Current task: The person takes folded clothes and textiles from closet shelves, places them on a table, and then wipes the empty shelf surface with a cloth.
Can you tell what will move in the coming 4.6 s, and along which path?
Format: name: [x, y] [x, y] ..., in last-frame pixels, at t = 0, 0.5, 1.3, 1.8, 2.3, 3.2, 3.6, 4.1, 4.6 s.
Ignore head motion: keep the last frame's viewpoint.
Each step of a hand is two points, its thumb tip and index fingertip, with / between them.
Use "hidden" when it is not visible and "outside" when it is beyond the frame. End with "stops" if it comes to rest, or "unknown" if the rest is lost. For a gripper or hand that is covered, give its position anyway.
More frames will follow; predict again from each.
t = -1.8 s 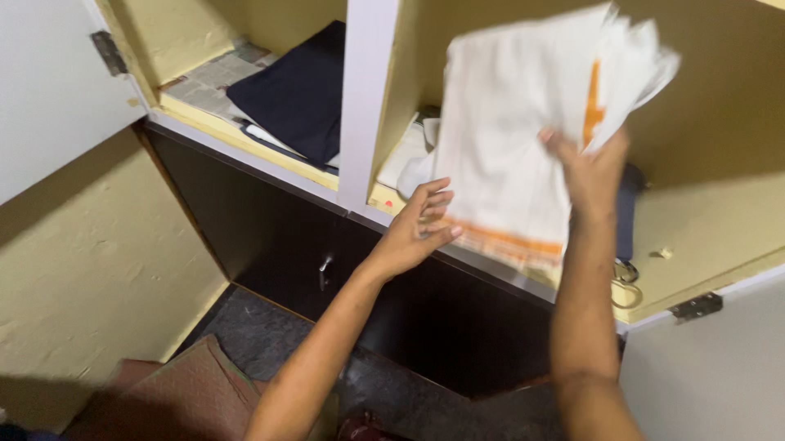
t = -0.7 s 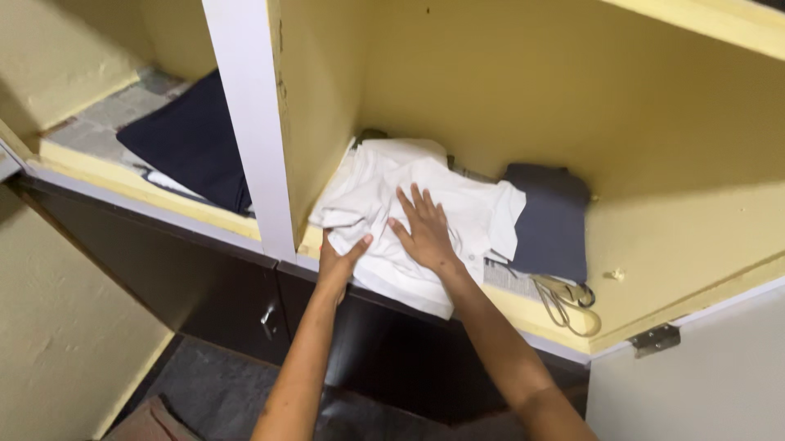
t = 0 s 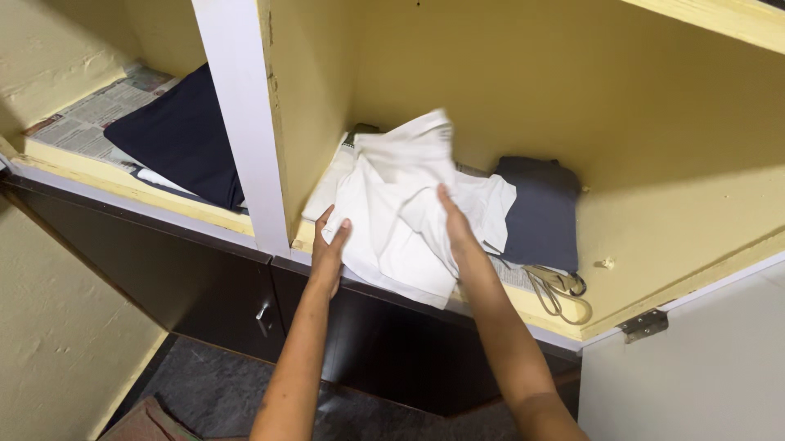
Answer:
stack of white clothes with orange border: [402, 214] [408, 222] [396, 221] [397, 214] [396, 211] [410, 209] [404, 211] [407, 202] [408, 197]
left hand: [345, 219]/[335, 206] [351, 218]/[337, 207] [349, 233]/[338, 219] [350, 232]/[340, 221] [352, 252]/[290, 227] [355, 206]/[336, 190] [341, 229]/[319, 216] [356, 219]/[338, 201] [355, 224]/[328, 213]
right hand: [440, 186]/[432, 195] [423, 197]/[434, 201] [435, 191]/[438, 160] [451, 160]/[451, 149] [477, 160]/[485, 138] [366, 278]/[364, 215] [429, 172]/[436, 174] [379, 240]/[398, 203] [390, 228]/[412, 205]

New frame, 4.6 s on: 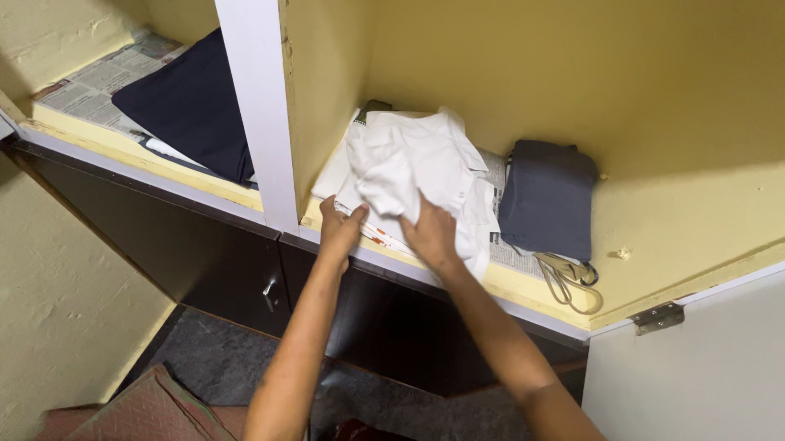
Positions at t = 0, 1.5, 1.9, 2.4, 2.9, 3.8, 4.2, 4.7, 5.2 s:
stack of white clothes with orange border: [415, 184] [305, 281] [131, 435] outside outside outside outside outside outside
left hand: [361, 210]/[334, 199] [191, 380]/[236, 321] outside unknown
right hand: [396, 215]/[419, 193] [295, 292]/[279, 249] outside outside outside outside outside outside [218, 321]/[195, 294]

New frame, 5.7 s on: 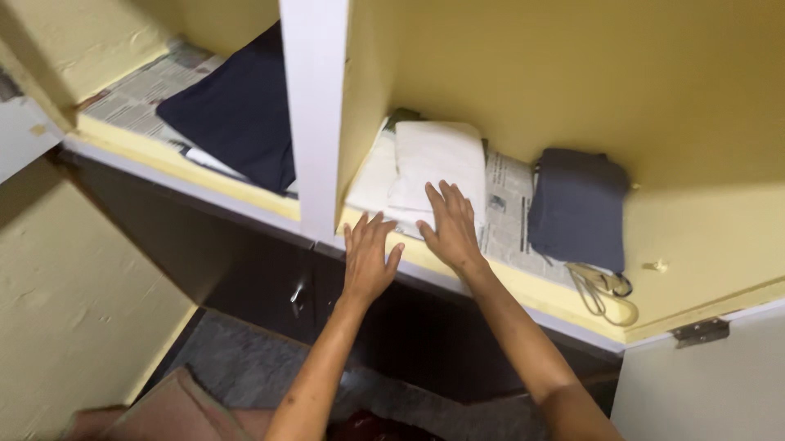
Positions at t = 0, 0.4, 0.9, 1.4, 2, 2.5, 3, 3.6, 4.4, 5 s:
plain white garment: [439, 165] [441, 164] [442, 166] [474, 161] [364, 251] outside outside outside outside outside
left hand: [401, 244]/[393, 223] [402, 246]/[390, 221] [401, 247]/[390, 223] [402, 248]/[391, 224] [286, 313]/[285, 270] outside outside outside outside outside
right hand: [420, 224]/[430, 184] [410, 210]/[430, 167] [437, 187]/[422, 153] [493, 171]/[489, 162] [395, 243]/[380, 229] outside outside outside outside outside

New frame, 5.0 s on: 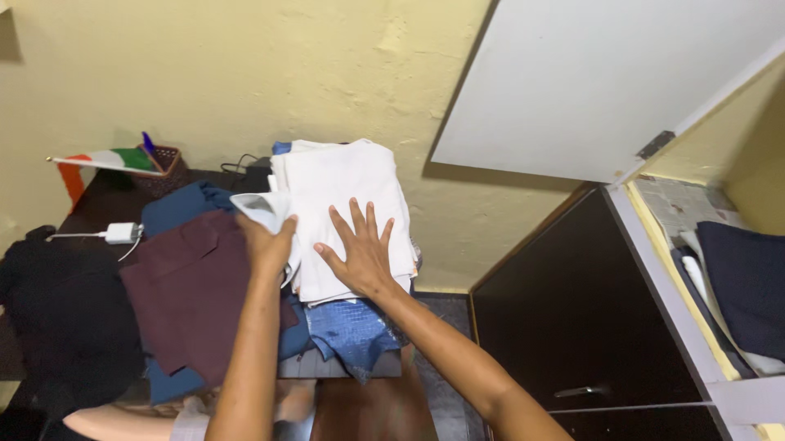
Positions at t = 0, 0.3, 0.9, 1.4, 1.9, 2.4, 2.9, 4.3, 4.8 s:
plain white garment: [343, 214] [247, 224] stops
white cloth with green and gold border: outside outside outside outside outside outside outside [368, 190] [333, 199]
left hand: [293, 218]/[244, 202] [344, 209]/[307, 174] [677, 408]/[699, 375] outside outside outside/[769, 437] outside [322, 202]/[293, 145] [365, 236]/[332, 181]
right hand: [315, 250]/[331, 206] [393, 231]/[397, 202] [704, 393]/[678, 378] outside outside outside outside [426, 197]/[461, 143] [388, 139]/[426, 99]

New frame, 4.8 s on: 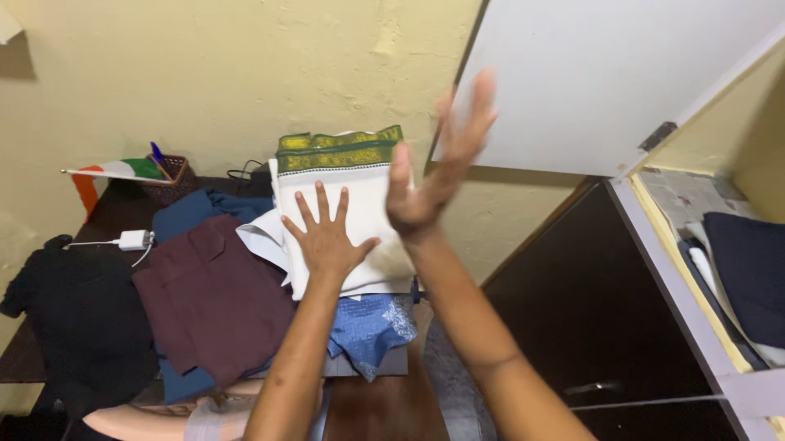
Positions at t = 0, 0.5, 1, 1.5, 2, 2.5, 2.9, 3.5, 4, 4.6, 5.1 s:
white cloth with green and gold border: [346, 208] [353, 205] [356, 204] [360, 225] stops
left hand: [378, 242]/[344, 189] [378, 238]/[340, 187] [368, 226]/[333, 183] [557, 282]/[565, 266] outside outside outside outside outside outside outside
right hand: [399, 152]/[434, 115] [419, 170]/[439, 140] [403, 237]/[421, 199] [557, 299]/[596, 254] outside outside outside outside outside outside outside

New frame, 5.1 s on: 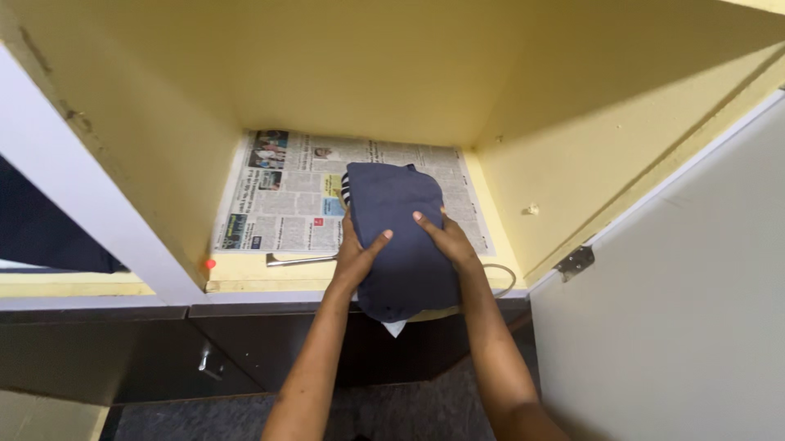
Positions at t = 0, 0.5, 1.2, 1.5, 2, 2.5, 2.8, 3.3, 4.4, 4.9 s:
folded clothes stack with slate-blue top: [400, 240] [363, 240] outside outside hidden hidden hidden hidden hidden hidden
left hand: [390, 233]/[353, 202] [346, 251]/[286, 193] outside outside unknown
right hand: [417, 217]/[438, 211] [420, 201]/[396, 198] outside outside unknown

